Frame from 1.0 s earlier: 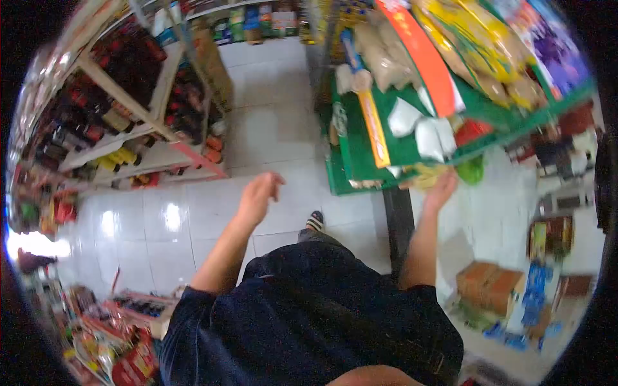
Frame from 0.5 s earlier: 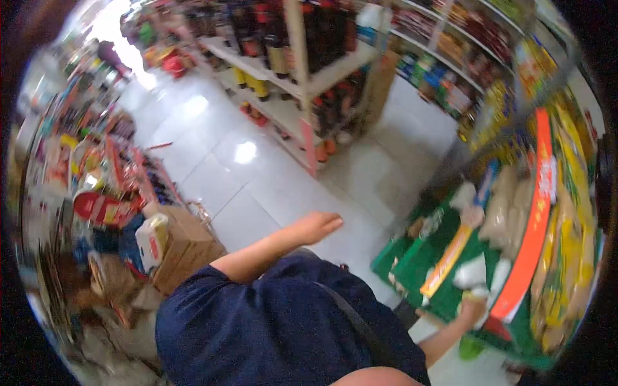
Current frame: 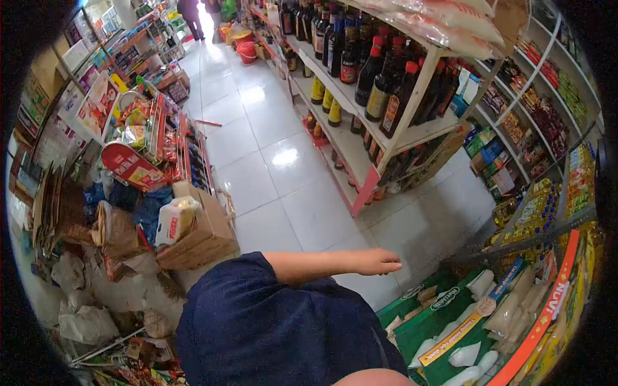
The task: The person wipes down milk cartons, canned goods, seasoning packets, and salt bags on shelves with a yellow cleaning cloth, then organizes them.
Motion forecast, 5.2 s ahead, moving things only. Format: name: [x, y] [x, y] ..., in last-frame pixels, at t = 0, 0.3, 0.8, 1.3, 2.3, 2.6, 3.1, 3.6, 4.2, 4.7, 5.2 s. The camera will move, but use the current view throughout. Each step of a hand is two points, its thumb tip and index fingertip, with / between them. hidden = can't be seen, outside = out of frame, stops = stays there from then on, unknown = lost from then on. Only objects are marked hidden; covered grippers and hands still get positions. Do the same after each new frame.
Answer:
yellow cleaning cloth: [443, 359] [429, 337] [439, 248] [413, 290] [434, 285] [449, 294] [435, 295] [437, 293] [432, 304] [442, 287] [426, 285]
white salt bag: [464, 376] [438, 315] [411, 271] [407, 281] [419, 292] [428, 295] [416, 312] [416, 302] [420, 291] [417, 309] [413, 311]
left hand: [400, 269]/[395, 269] [419, 283]/[425, 268] [419, 243]/[432, 264] [405, 256]/[424, 267] [417, 272]/[428, 284] [433, 278]/[444, 289] [431, 293]/[432, 311] [423, 281]/[431, 295] [426, 275]/[438, 290] [431, 285]/[439, 298] [429, 292]/[432, 302]
right hand: outside/[461, 385] [434, 323]/[451, 309] [430, 250]/[443, 236] [413, 291]/[416, 273] [434, 285]/[440, 270] [450, 296]/[459, 278] [438, 291]/[434, 282] [437, 292]/[439, 273] [418, 318]/[430, 296] [444, 289]/[452, 271] [428, 283]/[428, 275]

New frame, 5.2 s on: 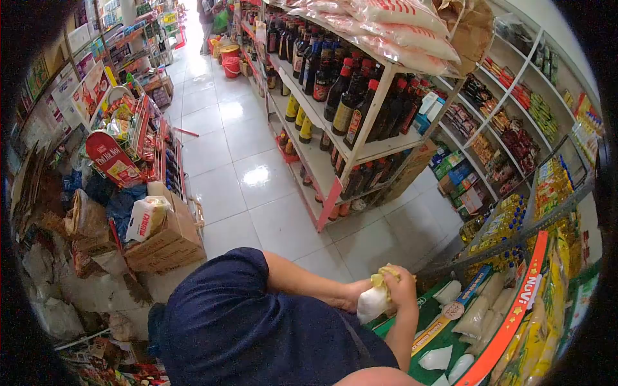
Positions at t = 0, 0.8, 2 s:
yellow cleaning cloth: [384, 278] [399, 319] [397, 289]
white salt bag: [372, 302] [414, 279] [382, 307]
left hand: [387, 284]/[392, 294] [402, 286]/[411, 245] [374, 315]/[395, 298]
right hand: [385, 275]/[386, 269] [392, 294]/[422, 276] [394, 292]/[385, 285]

